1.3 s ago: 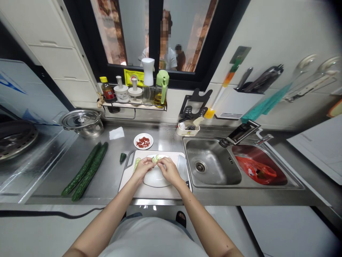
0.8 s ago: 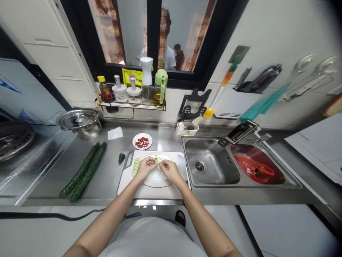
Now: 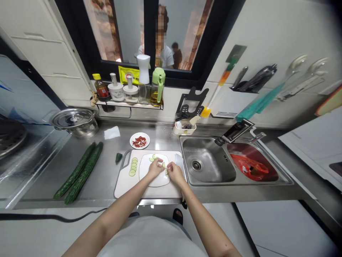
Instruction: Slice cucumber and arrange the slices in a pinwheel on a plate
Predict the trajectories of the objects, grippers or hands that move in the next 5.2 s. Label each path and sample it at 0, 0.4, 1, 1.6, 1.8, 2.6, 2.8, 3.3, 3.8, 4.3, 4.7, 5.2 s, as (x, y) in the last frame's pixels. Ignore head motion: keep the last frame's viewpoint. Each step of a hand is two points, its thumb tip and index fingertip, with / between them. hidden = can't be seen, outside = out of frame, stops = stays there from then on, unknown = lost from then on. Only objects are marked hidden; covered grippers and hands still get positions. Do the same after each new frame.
thin cucumber slice: (132, 173) (132, 173) (132, 173) (132, 173) (132, 173) (132, 173) (132, 173) (132, 173) (132, 173) (132, 172) (132, 173) (137, 162)
left hand: (164, 168)/(163, 162) (163, 168)/(164, 163) (163, 168)/(165, 163) (163, 167)/(165, 163) (163, 167)/(164, 163) (163, 167)/(165, 162) (163, 167)/(165, 162) (163, 166)/(164, 159) (130, 172)/(128, 170) (132, 172)/(129, 173) (131, 172)/(130, 173) (137, 163)/(135, 164)
right hand: (170, 169)/(167, 167) (169, 169)/(167, 168) (168, 172)/(166, 172) (167, 172)/(166, 172) (167, 172)/(166, 172) (167, 172)/(166, 171) (167, 171)/(167, 172) (168, 170)/(167, 167) (171, 170)/(169, 169) (170, 170)/(168, 168) (169, 171)/(167, 170) (160, 163)/(159, 162)

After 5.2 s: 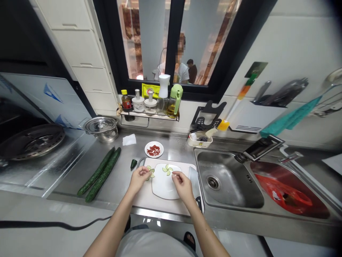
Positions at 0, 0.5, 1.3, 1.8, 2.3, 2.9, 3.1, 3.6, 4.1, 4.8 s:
thin cucumber slice: (152, 171) (161, 174) (163, 171) (161, 170) (163, 172) (172, 175) (173, 177) (177, 178) stops
left hand: (151, 172)/(148, 173) (161, 172)/(157, 172) (160, 169)/(163, 171) (161, 173)/(161, 166) (164, 176)/(162, 168) (170, 177)/(167, 175) (172, 179)/(170, 177) (175, 181)/(175, 180) (176, 182)/(177, 181) (173, 185)/(179, 182)
right hand: (174, 175)/(172, 173) (164, 171)/(162, 171) (167, 170)/(165, 172) (167, 171)/(166, 173) (168, 172)/(168, 174) (174, 174)/(176, 175) (177, 175)/(178, 177) (181, 178)/(181, 179) (182, 178)/(181, 178) (182, 182)/(181, 183)

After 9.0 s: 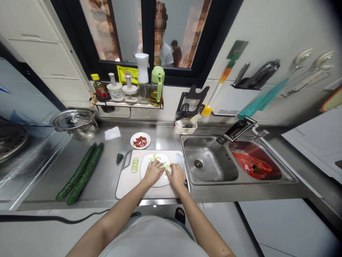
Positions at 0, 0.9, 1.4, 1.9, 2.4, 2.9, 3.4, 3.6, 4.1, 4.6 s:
thin cucumber slice: (134, 170) (134, 170) (134, 170) (134, 170) (134, 170) (134, 170) (134, 168) (134, 168) (140, 164) (150, 167)
left hand: (164, 170)/(165, 169) (163, 170)/(165, 169) (163, 170)/(165, 169) (164, 169)/(165, 170) (139, 163)/(140, 160) (129, 169)/(129, 167) (134, 168)/(131, 167) (132, 168)/(132, 168) (140, 163)/(137, 163) (151, 166)/(149, 165)
right hand: (168, 170)/(170, 167) (171, 168)/(172, 166) (169, 169)/(171, 166) (170, 168)/(171, 166) (173, 167)/(171, 166) (174, 170)/(172, 169) (172, 171)/(170, 170) (171, 171)/(169, 170) (164, 166)/(162, 165) (152, 166)/(150, 166)

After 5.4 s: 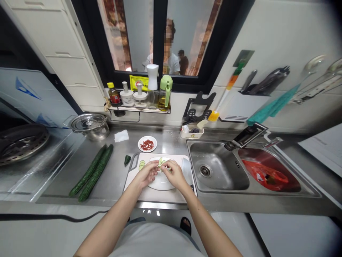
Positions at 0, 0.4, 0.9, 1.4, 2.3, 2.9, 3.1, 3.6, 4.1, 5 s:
thin cucumber slice: (159, 168) (160, 164) (161, 167) (162, 177) (161, 181) stops
left hand: (159, 163)/(159, 161) (160, 165)/(158, 158) (162, 166)/(160, 160) (160, 175)/(160, 169) (156, 179)/(160, 175) (158, 180)/(160, 177) (159, 180)/(161, 176) (159, 181)/(160, 178) (158, 179)/(160, 175) (157, 178)/(159, 174)
right hand: (162, 166)/(162, 169) (164, 167)/(163, 169) (165, 169)/(163, 171) (164, 178)/(164, 181) (164, 182)/(163, 182) (163, 184)/(161, 184) (163, 185)/(161, 183) (163, 184)/(161, 183) (163, 184)/(161, 180) (163, 182)/(161, 180)

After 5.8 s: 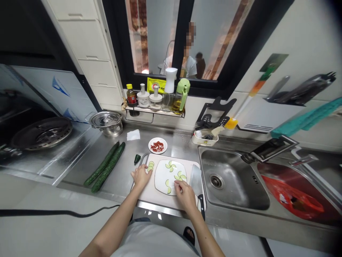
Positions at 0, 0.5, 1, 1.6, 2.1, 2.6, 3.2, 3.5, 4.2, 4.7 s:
thin cucumber slice: (150, 168) (150, 169) (154, 167) (167, 169) (169, 169) (169, 170) (168, 171) stops
left hand: (150, 169)/(147, 168) (150, 170)/(148, 168) (156, 166)/(151, 166) (168, 170)/(163, 168) (171, 171)/(166, 170) (162, 169)/(165, 176) (166, 170)/(165, 172) (166, 169)/(163, 166) (169, 172)/(167, 163) (169, 175)/(166, 169)
right hand: (178, 183)/(174, 184) (176, 183)/(173, 183) (175, 181)/(172, 180) (171, 171)/(169, 168) (171, 171)/(168, 171) (173, 170)/(170, 169) (171, 173)/(168, 172) (170, 174)/(168, 174) (171, 173)/(171, 178) (171, 174)/(173, 178)

